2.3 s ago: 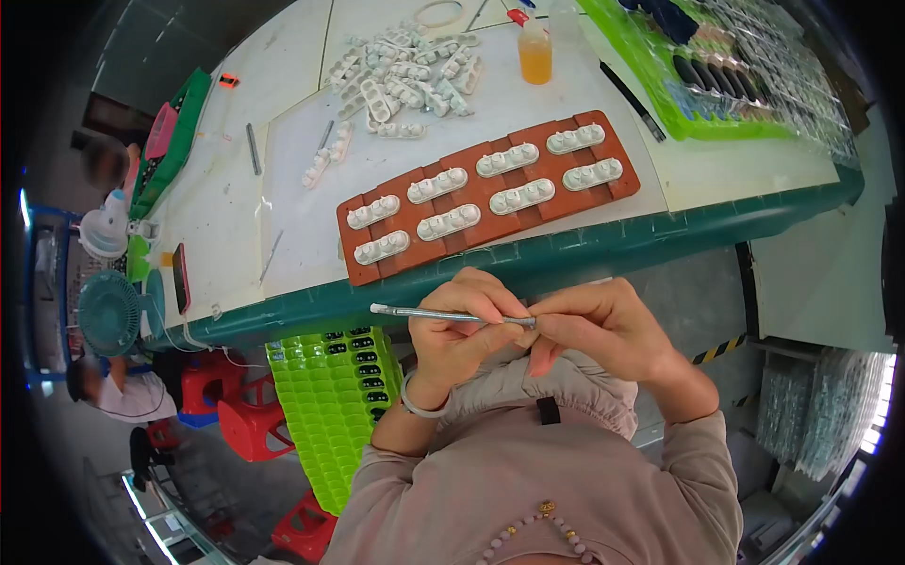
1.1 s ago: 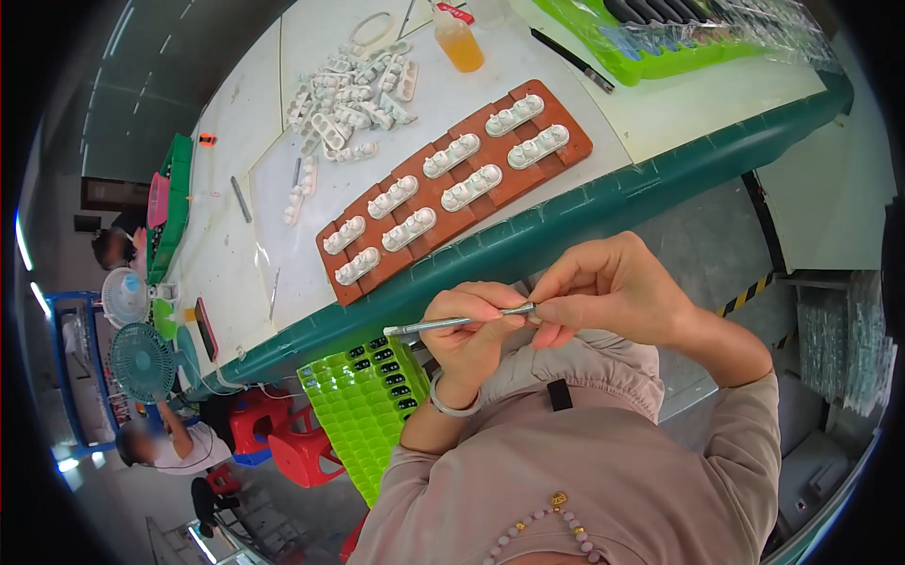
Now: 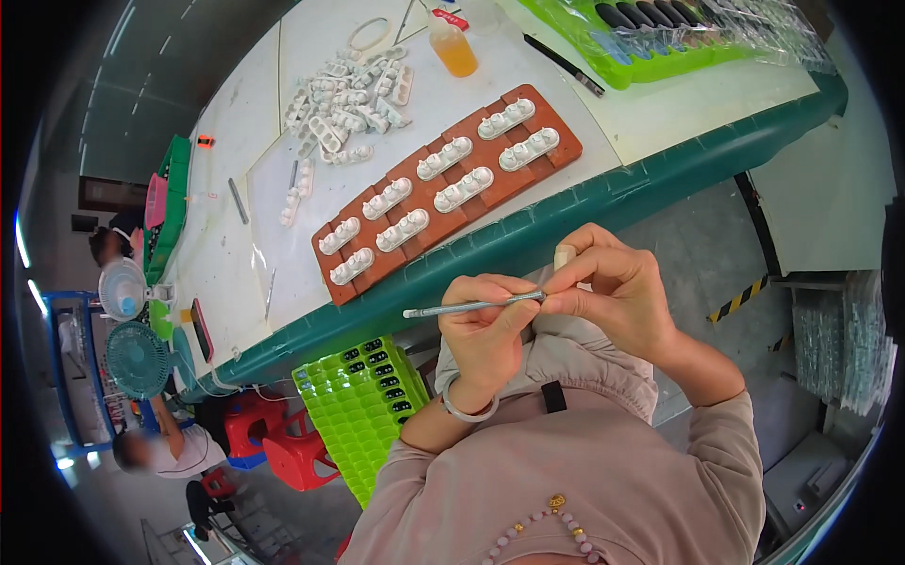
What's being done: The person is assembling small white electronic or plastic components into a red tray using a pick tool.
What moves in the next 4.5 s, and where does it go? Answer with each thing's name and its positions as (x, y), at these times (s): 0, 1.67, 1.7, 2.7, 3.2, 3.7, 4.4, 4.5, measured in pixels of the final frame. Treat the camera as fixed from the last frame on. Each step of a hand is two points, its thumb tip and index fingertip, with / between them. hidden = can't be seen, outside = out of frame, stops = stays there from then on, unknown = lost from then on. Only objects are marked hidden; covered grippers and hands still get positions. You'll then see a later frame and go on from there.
silver metal pick tool: (474, 305) (471, 315) (472, 315) (466, 329) (471, 319) (472, 312) (461, 332) (462, 339)
left hand: (528, 307)/(495, 295) (538, 321)/(511, 307) (539, 322)/(512, 309) (542, 334)/(496, 331) (529, 342)/(491, 325) (524, 318)/(497, 306) (521, 327)/(489, 319) (522, 335)/(487, 328)
right hand: (546, 309)/(546, 290) (555, 304)/(545, 311) (554, 306)/(546, 313) (554, 313)/(544, 323) (541, 335)/(537, 319) (537, 317)/(534, 298) (537, 324)/(534, 308) (538, 329)/(532, 312)

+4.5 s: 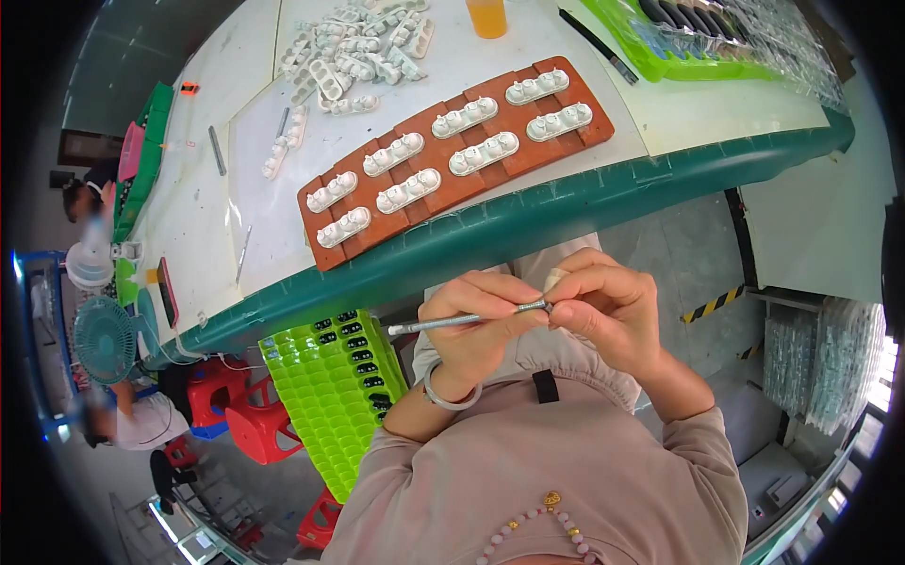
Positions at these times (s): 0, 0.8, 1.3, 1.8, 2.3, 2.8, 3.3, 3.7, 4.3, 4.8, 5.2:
silver metal pick tool: (468, 319) (454, 286) (523, 285) (544, 299) (543, 297) (543, 314) (560, 318) (564, 314) (572, 306) (592, 310) (575, 307)
left hand: (534, 320)/(497, 309) (502, 301)/(476, 291) (559, 298)/(546, 289) (590, 312)/(569, 296) (589, 324)/(571, 311) (604, 336)/(584, 319) (616, 346)/(601, 329) (619, 343)/(602, 325) (616, 334)/(608, 317) (643, 341)/(639, 322) (641, 327)/(640, 320)
right hand: (550, 314)/(547, 295) (591, 289)/(599, 275) (614, 300)/(614, 287) (601, 311)/(625, 294) (611, 308)/(616, 294) (635, 322)/(634, 306) (635, 332)/(640, 321) (636, 327)/(642, 317) (710, 289)/(702, 288) (706, 311)/(685, 304) (691, 323)/(677, 311)

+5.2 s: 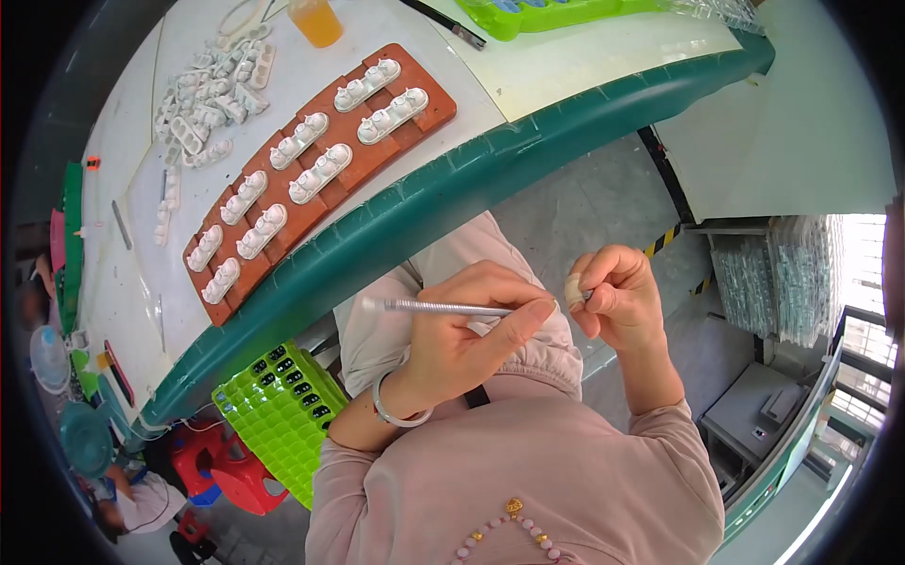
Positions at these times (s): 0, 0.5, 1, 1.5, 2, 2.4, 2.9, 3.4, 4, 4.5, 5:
silver metal pick tool: (455, 308) (502, 334) (504, 350) (525, 310) (581, 274) (583, 239) (484, 249) (265, 218) (346, 269) (374, 284) (374, 286)
left hand: (537, 314)/(535, 305) (564, 313)/(564, 297) (563, 312)/(560, 297) (575, 313)/(574, 312) (628, 297)/(635, 289) (597, 233)/(631, 249) (494, 246)/(534, 275) (349, 223)/(345, 203) (406, 232)/(405, 202) (411, 239)/(402, 224) (409, 237)/(399, 225)
right hand: (597, 297)/(580, 285) (583, 304)/(584, 289) (557, 328)/(571, 304) (598, 309)/(605, 300) (721, 319)/(722, 317) (638, 312)/(648, 302) (558, 287)/(571, 270) (506, 195)/(491, 159) (493, 175)/(477, 131) (458, 237)/(431, 213) (460, 231)/(430, 215)

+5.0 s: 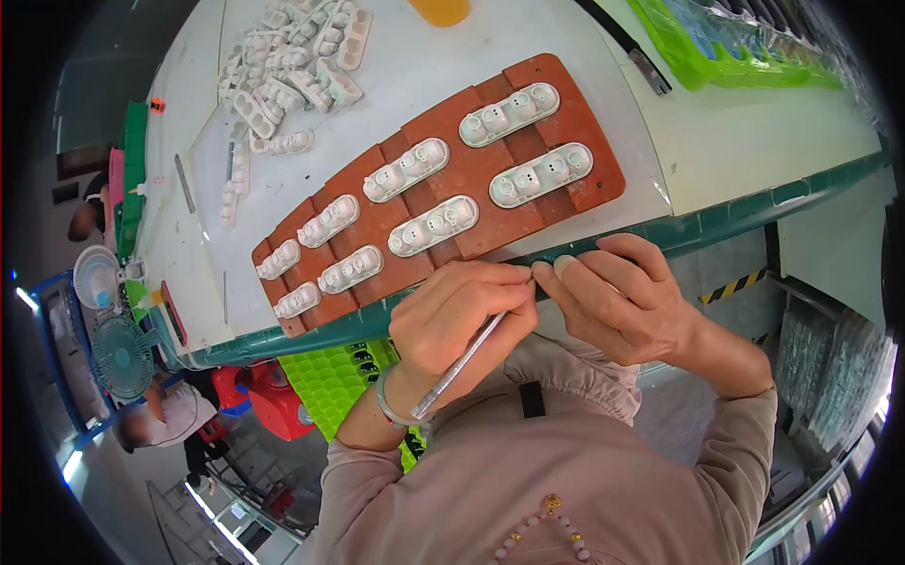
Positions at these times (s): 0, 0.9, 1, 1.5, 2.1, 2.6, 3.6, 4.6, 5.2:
silver metal pick tool: (474, 347) (479, 343) (479, 343) (484, 343) (483, 335) (317, 153) (414, 52) (399, 15) (401, 44)
left hand: (520, 294)/(516, 291) (524, 296)/(520, 289) (525, 296)/(520, 289) (531, 293)/(522, 289) (527, 284)/(515, 284) (447, 163)/(427, 130) (498, 95)/(493, 59) (471, 81)/(463, 43) (489, 93)/(486, 58)
right hand: (574, 290)/(550, 279) (574, 268)/(572, 262) (573, 269)/(572, 263) (567, 263)/(571, 265) (595, 248)/(594, 247) (600, 122)/(573, 86) (553, 98)/(528, 89) (529, 84)/(546, 97) (538, 80)/(541, 96)

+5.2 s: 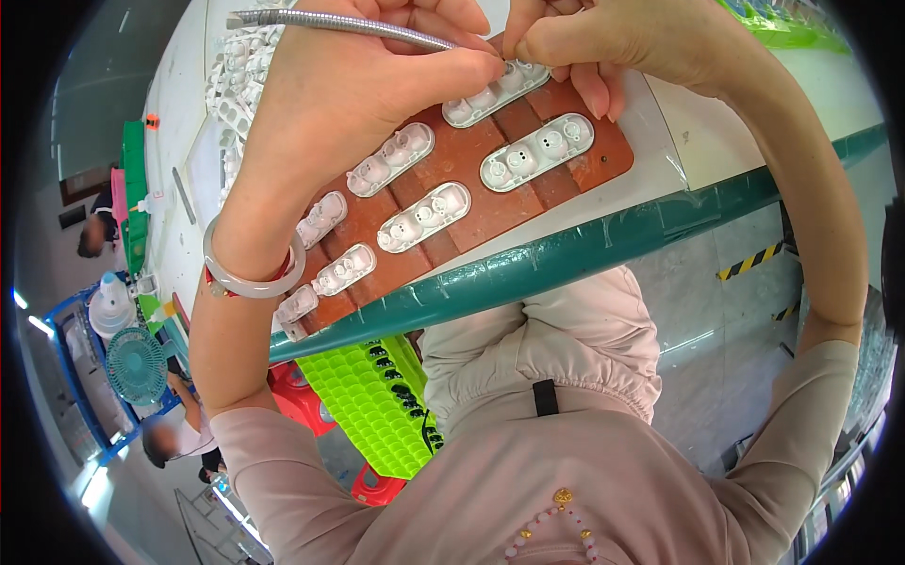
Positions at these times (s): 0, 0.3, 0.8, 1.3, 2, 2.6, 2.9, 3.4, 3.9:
silver metal pick tool: (371, 27) (372, 18) (364, 29) (280, 37) (341, 58) (331, 72) (340, 60) (310, 56) (331, 63)
left hand: (472, 67)/(465, 30) (475, 70)/(474, 41) (469, 74)/(467, 50) (327, 105)/(307, 62) (443, 83)/(428, 57) (435, 88)/(422, 65) (448, 82)/(436, 62) (379, 82)/(380, 49) (418, 91)/(405, 73)
right hand: (525, 48)/(531, 66) (526, 45)/(525, 60) (515, 55)/(534, 60) (504, 53)/(527, 47) (511, 60)/(543, 65) (473, 93)/(499, 84) (501, 71)/(533, 64) (485, 73)/(520, 75) (490, 69)/(523, 76)

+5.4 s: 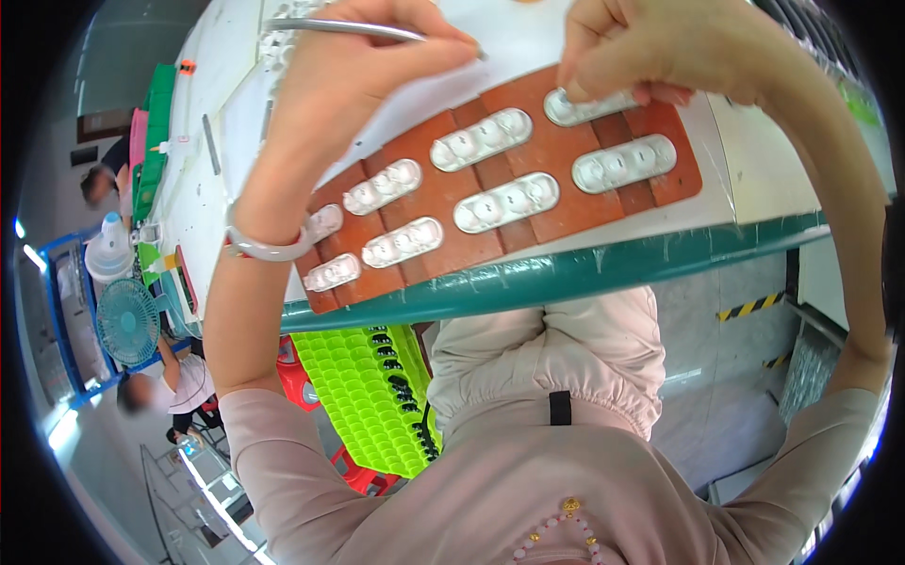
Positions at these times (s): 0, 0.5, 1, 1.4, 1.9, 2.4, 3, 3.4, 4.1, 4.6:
silver metal pick tool: (376, 30) (396, 52) (396, 58) (401, 46) (403, 34) (344, 80) (510, 346) (533, 349) stops
black utility knife: (729, 90) (729, 90) (729, 90) (729, 90) (729, 90) (692, 31) outside (632, 285) (623, 290) (622, 290)
left hand: (447, 56)/(434, 46) (462, 76)/(455, 70) (460, 72)/(450, 67) (455, 71)/(450, 62) (452, 60)/(449, 53) (442, 79)/(434, 67) (552, 301)/(544, 304) (562, 305)/(559, 303) (566, 303)/(564, 307) (569, 305)/(566, 307)
right hand: (579, 98)/(615, 106) (565, 102)/(577, 111) (572, 101)/(584, 109) (572, 99)/(587, 107) (573, 94)/(601, 100) (575, 101)/(580, 97) (682, 15)/(673, 1) (656, 312)/(630, 264) (622, 312)/(633, 298) (613, 313)/(636, 319)

